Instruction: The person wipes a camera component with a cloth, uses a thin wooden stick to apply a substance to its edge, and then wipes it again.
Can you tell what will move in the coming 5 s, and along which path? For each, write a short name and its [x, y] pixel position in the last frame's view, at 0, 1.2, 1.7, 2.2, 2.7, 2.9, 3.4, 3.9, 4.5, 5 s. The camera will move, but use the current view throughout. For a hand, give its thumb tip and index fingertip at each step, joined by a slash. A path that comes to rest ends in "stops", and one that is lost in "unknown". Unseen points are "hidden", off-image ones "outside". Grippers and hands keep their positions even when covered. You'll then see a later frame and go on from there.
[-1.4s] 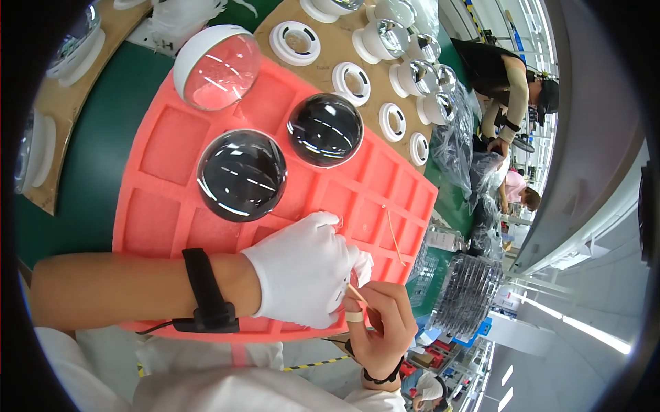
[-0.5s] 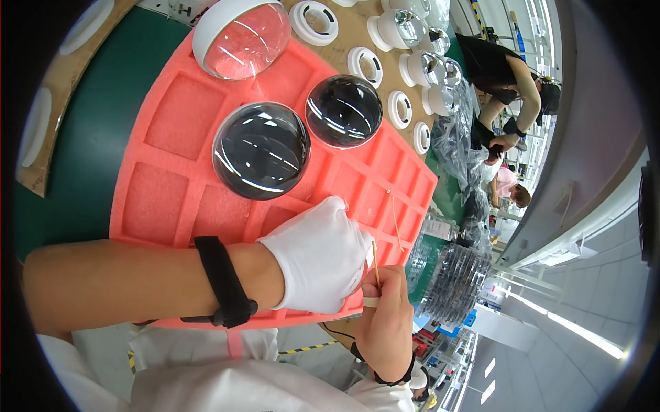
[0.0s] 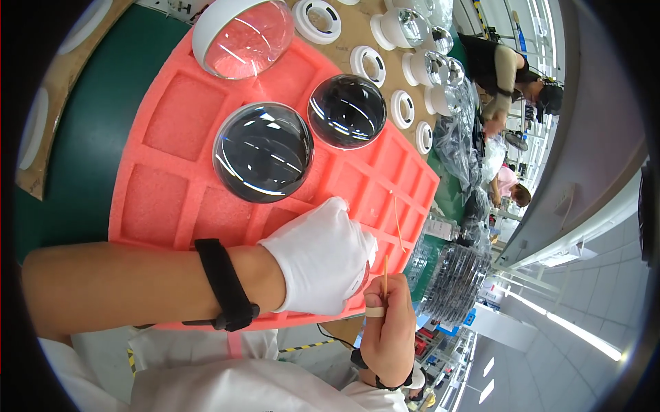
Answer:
thin wooden stick: [386, 282] [364, 264] [372, 256] [366, 263] [365, 272] [371, 284] [355, 316] [355, 298] [346, 294] [343, 286]
white camera housing with clear dome: [364, 274] hidden hidden hidden hidden hidden [349, 270] [340, 267] [349, 270] [336, 271]
left hand: [341, 275]/[330, 267] [343, 275]/[345, 265] [343, 279]/[339, 266] [343, 283]/[341, 272] [341, 282]/[340, 265] [350, 282]/[359, 265] [332, 294]/[344, 257] [337, 292]/[343, 248] [343, 283]/[374, 263] [323, 286]/[360, 257]
right hand: [366, 296]/[374, 293] [359, 296]/[376, 283] [363, 290]/[379, 276] [366, 290]/[376, 283] [365, 294]/[373, 289] [363, 303]/[372, 297] [349, 330]/[358, 328] [356, 308]/[343, 303] [349, 301]/[341, 296] [352, 290]/[343, 297]

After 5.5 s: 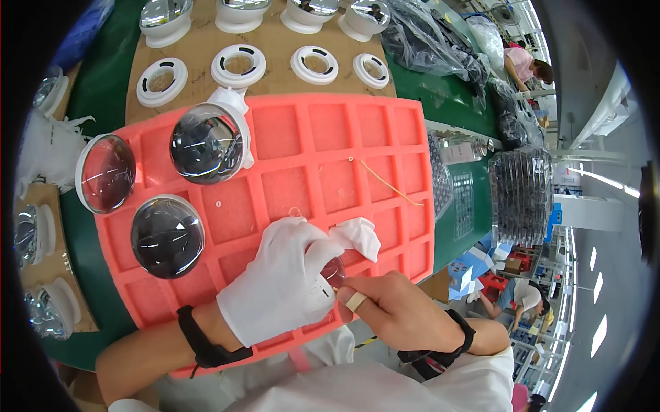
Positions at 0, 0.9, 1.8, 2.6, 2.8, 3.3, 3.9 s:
thin wooden stick: [338, 290] [338, 290] [342, 293] [353, 222] [350, 211] [385, 185] [367, 204]
left hand: [327, 287]/[335, 251] [318, 282]/[337, 255] [316, 284]/[336, 255] [324, 290]/[333, 249] [335, 292]/[323, 240] [324, 252]/[338, 253] [334, 300]/[335, 253]
right hand: [343, 297]/[346, 309] [344, 294]/[338, 316] [345, 296]/[348, 320] [329, 222]/[306, 209] [321, 218]/[288, 185] [418, 186]/[428, 124] [408, 145]/[382, 208]

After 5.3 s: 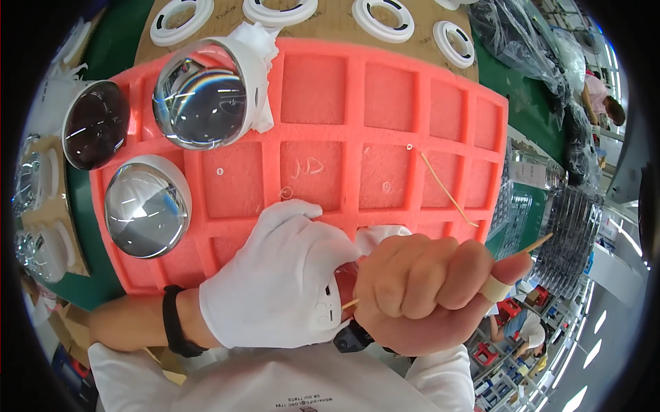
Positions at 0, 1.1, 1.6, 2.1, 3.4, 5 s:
thin wooden stick: [438, 273] [435, 276] [431, 284] [425, 319] [442, 305] [437, 285]
left hand: [321, 288]/[343, 260] [337, 300]/[346, 271] [336, 302]/[348, 262] [344, 308]/[354, 269] [340, 304]/[346, 263] [346, 310]/[336, 276]
right hand: [513, 258]/[437, 308] [517, 265]/[419, 317] [508, 267]/[418, 318] [518, 275]/[431, 321] [520, 317]/[436, 337] [532, 277]/[426, 303]

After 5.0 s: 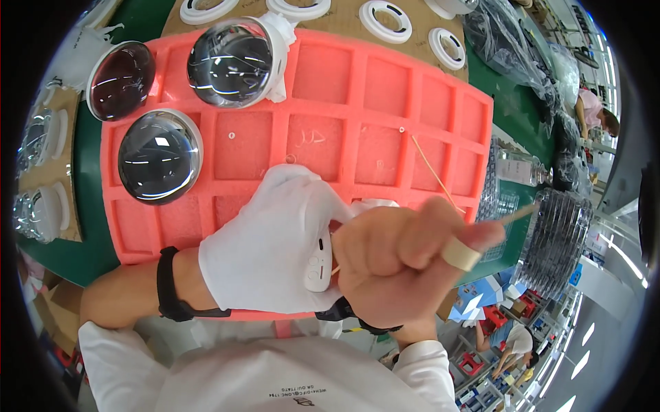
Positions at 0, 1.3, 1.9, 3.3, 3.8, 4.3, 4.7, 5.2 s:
thin wooden stick: [428, 242] [429, 216] [439, 223] [444, 192] [426, 204] [427, 225] [436, 241] [437, 236]
left hand: [339, 280]/[332, 242] [341, 275]/[344, 230] [336, 271]/[336, 235] [314, 260]/[343, 218] [319, 259]/[337, 224] [328, 258]/[345, 226] [321, 255]/[344, 233] [321, 245]/[342, 227]
right hand: [517, 235]/[419, 260] [504, 200]/[402, 242] [464, 226]/[381, 248] [500, 176]/[443, 227] [484, 180]/[432, 235] [484, 214]/[420, 270] [499, 245]/[429, 281] [507, 233]/[441, 269]

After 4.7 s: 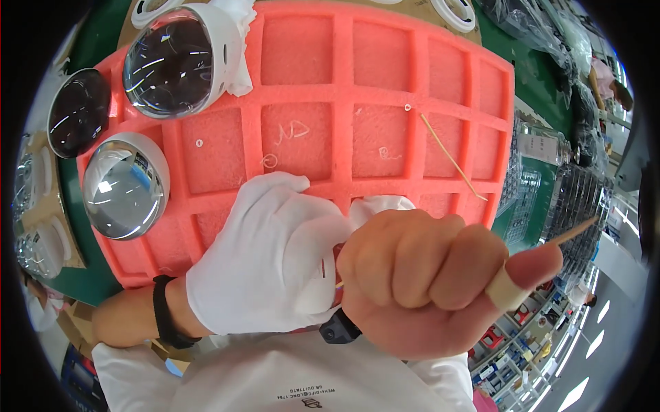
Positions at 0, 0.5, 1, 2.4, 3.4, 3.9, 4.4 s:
thin wooden stick: [454, 257] [456, 245] [444, 255] [389, 189] [403, 195] [581, 165] [503, 226]
left hand: [321, 265]/[343, 245] [320, 254]/[338, 238] [329, 271]/[345, 235] [314, 300]/[331, 242] [306, 300]/[335, 246] [313, 306]/[354, 255] [327, 305]/[353, 258]
right hand: [530, 265]/[443, 308] [539, 241]/[459, 290] [529, 313]/[416, 326] [309, 216]/[357, 223] [333, 207]/[369, 223] [529, 238]/[576, 169] [576, 209]/[501, 281]

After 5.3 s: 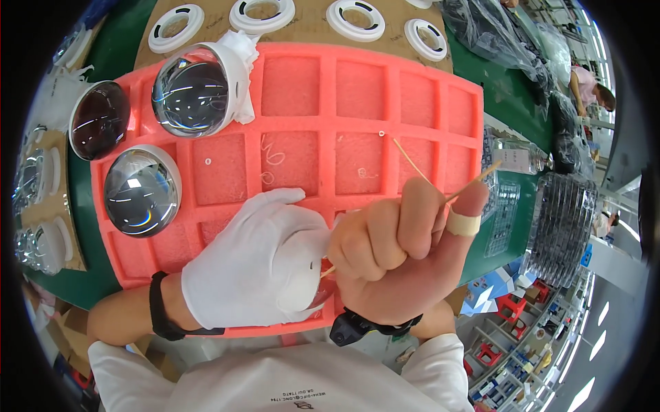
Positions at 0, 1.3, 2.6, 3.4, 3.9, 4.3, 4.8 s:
thin wooden stick: [410, 220] [409, 225] [425, 267] [413, 254] [413, 238] [425, 270] [419, 269]
left hand: [311, 267]/[329, 247] [318, 276]/[329, 241] [318, 304]/[332, 250] [325, 294]/[336, 248] [328, 293]/[334, 246] [327, 301]/[342, 247] [324, 302]/[338, 248]
right hand: [484, 186]/[417, 250] [469, 197]/[408, 253] [440, 251]/[386, 292] [480, 245]/[401, 284] [473, 216]/[411, 267] [492, 265]/[400, 299] [485, 259]/[396, 298]

